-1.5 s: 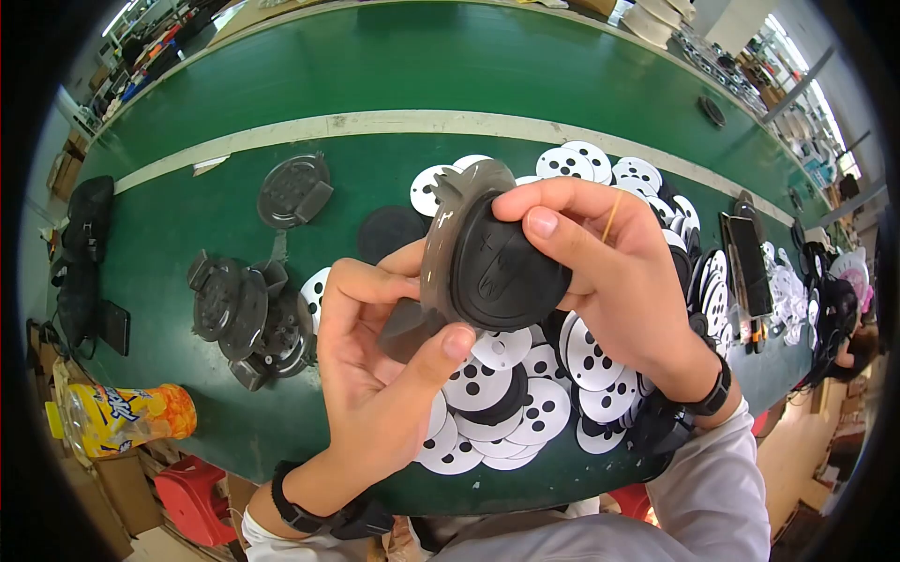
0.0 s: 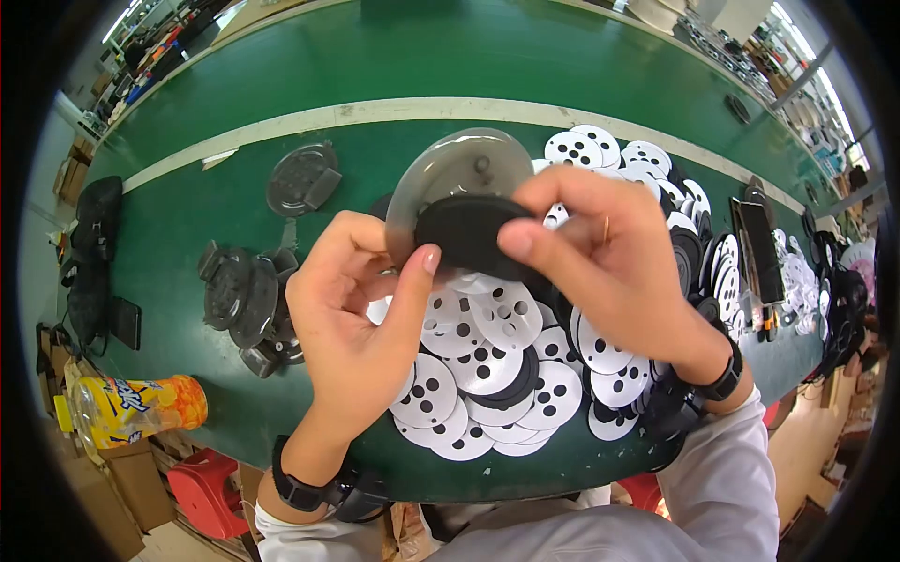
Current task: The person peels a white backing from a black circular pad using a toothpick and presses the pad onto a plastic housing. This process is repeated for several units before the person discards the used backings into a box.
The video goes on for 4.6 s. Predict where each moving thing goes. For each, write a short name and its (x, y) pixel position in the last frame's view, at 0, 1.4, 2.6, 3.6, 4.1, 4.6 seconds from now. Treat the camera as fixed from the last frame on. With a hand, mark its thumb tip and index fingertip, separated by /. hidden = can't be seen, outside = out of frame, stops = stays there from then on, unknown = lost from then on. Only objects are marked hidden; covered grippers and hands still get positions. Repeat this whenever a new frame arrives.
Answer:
wooden toothpick: (606, 229) hidden (536, 206) (498, 276) (547, 264) (501, 276)
smoky plastic housing: (460, 194) (550, 84) stops
black round pad: (471, 233) (550, 84) stops
black round pad: hidden (546, 183) (432, 265) (419, 301) (450, 333) (442, 309)
white paper backing: hidden (546, 183) (432, 264) (420, 304) (431, 306) (442, 307)
left hand: (436, 257)/(421, 255) (322, 214)/(350, 184) (458, 286)/(452, 240) (446, 305)/(381, 298) (471, 333)/(421, 324) (472, 318)/(402, 301)
right hand: (509, 246)/(515, 238) (561, 148)/(591, 132) (552, 212)/(524, 189) (545, 257)/(521, 251) (509, 325)/(501, 283) (534, 257)/(528, 240)

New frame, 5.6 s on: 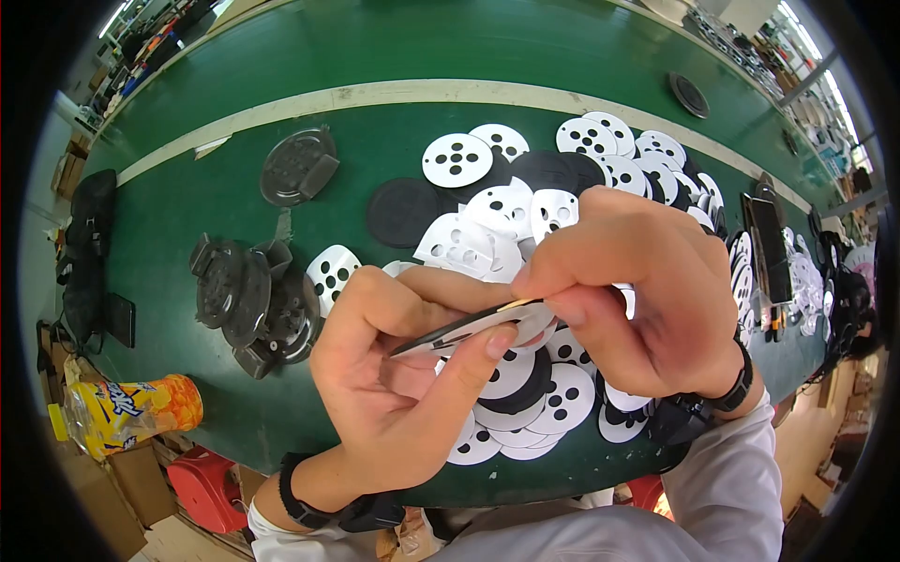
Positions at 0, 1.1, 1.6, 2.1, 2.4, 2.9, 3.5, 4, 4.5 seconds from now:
black round pad: (464, 326) (453, 343) (452, 345) (486, 272) (285, 219) (386, 252) (463, 301) (471, 298) (548, 162)
white paper backing: (471, 330) (502, 328) (510, 348) (478, 333) (480, 299) (454, 301) stops
left hand: (496, 339)/(420, 338) (491, 345)/(433, 344) (485, 330)/(463, 332) (413, 289)/(456, 266) (237, 219)/(267, 204) (319, 231)/(358, 210) (422, 257)/(473, 256) (442, 248)/(484, 164) (321, 186)/(317, 148)
right hand: (553, 279)/(547, 266) (551, 284)/(540, 279) (541, 321)/(524, 303) (537, 326)/(516, 278) (541, 285)/(538, 255) (586, 170)/(545, 191) (531, 383)/(481, 283) (515, 383)/(489, 281) (626, 159)/(527, 113)

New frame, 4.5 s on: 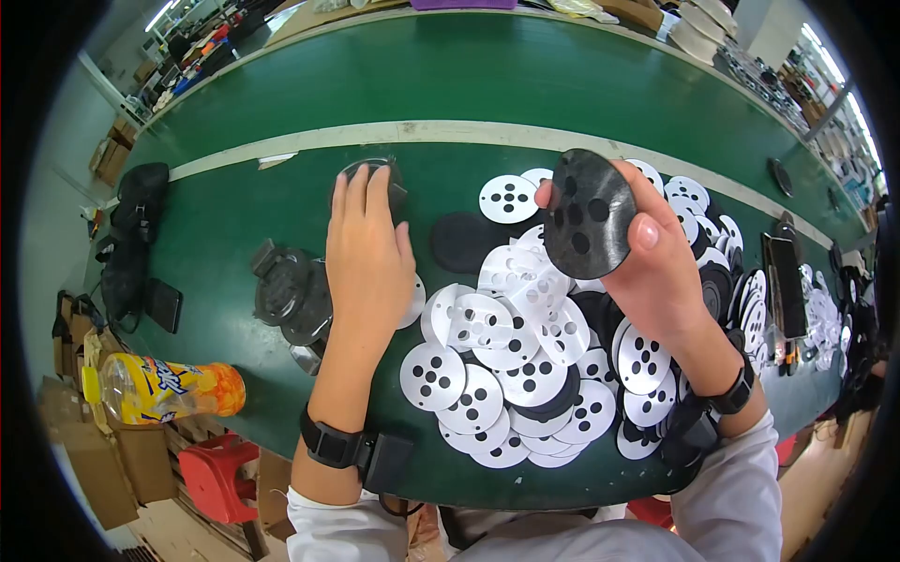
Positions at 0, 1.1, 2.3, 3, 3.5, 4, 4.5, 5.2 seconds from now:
smoky plastic housing: (371, 185) (535, 254) (547, 244) (541, 260) (541, 261) (538, 253) (537, 260) (562, 110)
black round pad: (588, 214) (583, 238) (576, 235) (585, 238) (577, 238) (564, 242) (549, 275) (561, 110)
left hand: (395, 212)/(395, 180) (529, 347)/(519, 248) (536, 354)/(538, 253) (542, 349)/(524, 232) (545, 340)/(518, 235) (541, 352)/(530, 235) (526, 306)/(506, 245) (466, 236)/(439, 154)
right hand: (642, 214)/(574, 174) (630, 248)/(571, 220) (629, 279)/(598, 215) (625, 231)/(579, 219) (611, 243)/(570, 222) (604, 285)/(585, 225) (573, 319)/(566, 249) (640, 166)/(640, 168)

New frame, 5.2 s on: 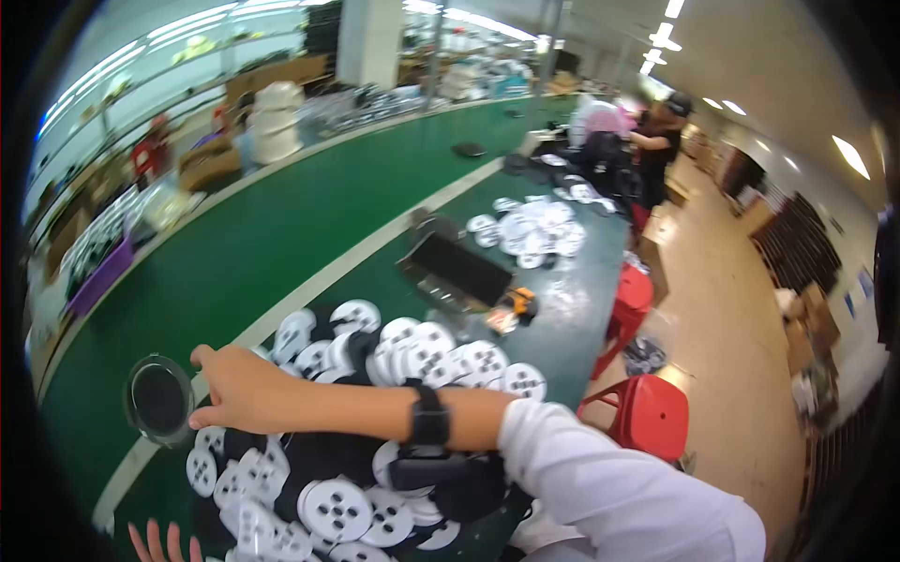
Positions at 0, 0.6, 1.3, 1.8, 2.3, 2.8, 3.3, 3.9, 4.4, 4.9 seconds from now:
wooden toothpick: hidden hidden hidden (201, 527) (204, 532) (221, 537) hidden hidden hidden (201, 507)
smoky plastic housing: (159, 399) (166, 285) stops
black round pad: (160, 398) (165, 284) stops
black round pad: hidden hidden (193, 539) (206, 560) (218, 560) (226, 561) (219, 550) outside (217, 555) outside
white paper backing: hidden hidden (196, 538) (208, 558) (220, 560) outside (221, 551) outside outside (227, 556)
left hand: outside/(134, 523) (186, 556)/(172, 533) outside/(198, 532) outside/(199, 547) outside/(211, 548) outside/(214, 544) outside/(204, 529) outside/(207, 552) outside/(213, 551) unknown
right hand: (194, 422)/(206, 409) (257, 432)/(253, 419) (218, 534)/(207, 527) (193, 526)/(189, 519) (205, 522)/(202, 525) (219, 526)/(214, 530) (227, 529)/(201, 523) (245, 548)/(226, 550) (250, 553)/(237, 557) (232, 532)/(209, 515)

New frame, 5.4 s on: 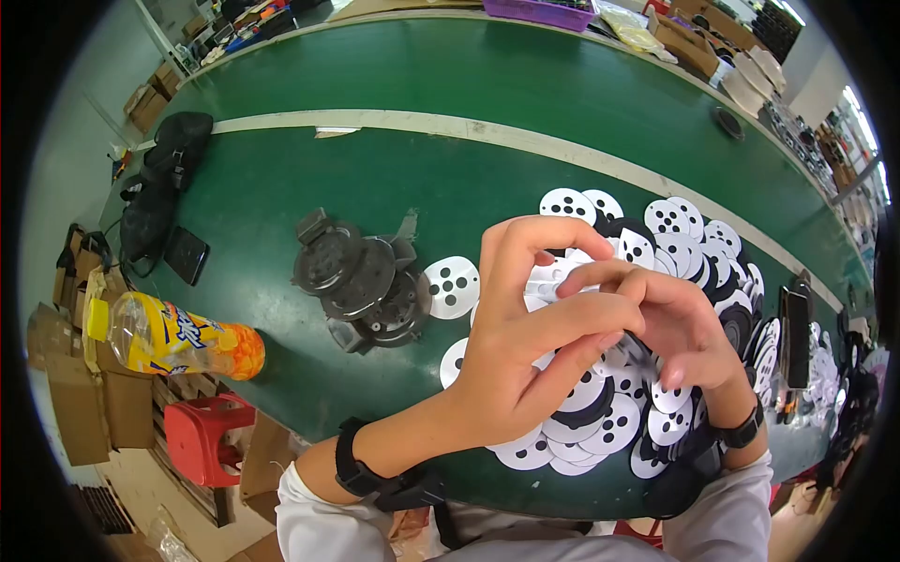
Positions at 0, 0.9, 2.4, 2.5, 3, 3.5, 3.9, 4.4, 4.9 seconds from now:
wooden toothpick: (661, 250) (681, 243) hidden hidden (664, 280) (651, 285) hidden hidden hidden
black round pad: (633, 341) (632, 249) (687, 237) (689, 235) (609, 276) (594, 264) (596, 268) (591, 272) (683, 111)
smoky plastic housing: (360, 280) (384, 224) (586, 249) (574, 264) (567, 254) (569, 268) (574, 266) (578, 268) (673, 109)
left hand: (598, 331)/(622, 320) (378, 224)/(370, 200) (561, 261)/(596, 221) (530, 251)/(565, 208) (577, 280)/(556, 216) (552, 279)/(562, 228) (563, 285)/(569, 233) (586, 302)/(565, 226) (523, 222)/(480, 156)
right hand: (659, 369)/(633, 321) (660, 298)/(643, 225) (772, 256)/(691, 201) (775, 256)/(689, 197) (656, 306)/(614, 245) (620, 318)/(606, 246) (610, 330)/(618, 245) (620, 300)/(647, 235) (669, 214)/(697, 186)

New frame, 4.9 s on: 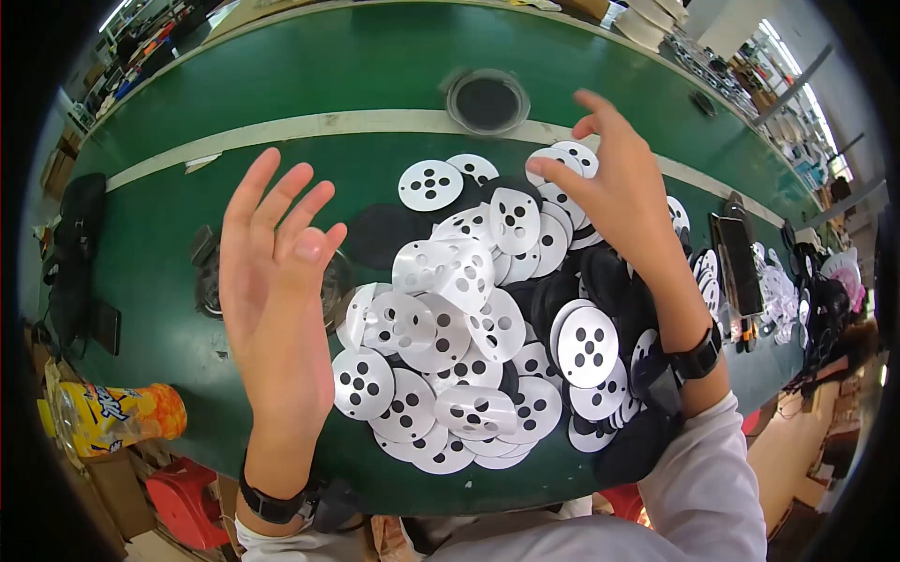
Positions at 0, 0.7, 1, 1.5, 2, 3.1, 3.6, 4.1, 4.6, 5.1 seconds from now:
wooden toothpick: hidden hidden hidden (535, 240) (480, 263) hidden hidden (474, 324) (505, 218) (544, 182)
black round pad: (509, 191) (512, 191) (448, 242) (394, 274) (418, 298) (432, 292) (372, 250) (458, 384) (451, 239) (495, 197)
white paper backing: hidden hidden (455, 242) (401, 276) (423, 302) (452, 338) (444, 264) stops
smoky plastic housing: (333, 288) (333, 288) (333, 288) (333, 288) (333, 288) (333, 288) (333, 288) (333, 288) (297, 292) (297, 212)
left hand: (311, 226)/(276, 161) (329, 245)/(352, 208) (388, 253)/(445, 254) (409, 284)/(386, 248) (440, 312)/(378, 319) (396, 272)/(407, 301) (323, 226)/(330, 241) (463, 379)/(435, 334) (304, 329)/(274, 255) (279, 222)/(288, 220)
right hand: (543, 162)/(576, 123) (531, 192)/(540, 175) (506, 293)/(497, 275) (527, 245)/(483, 230) (513, 262)/(476, 257) (490, 324)/(470, 286) (529, 229)/(514, 236) (533, 388)/(473, 353) (505, 246)/(445, 222) (541, 195)/(477, 171)

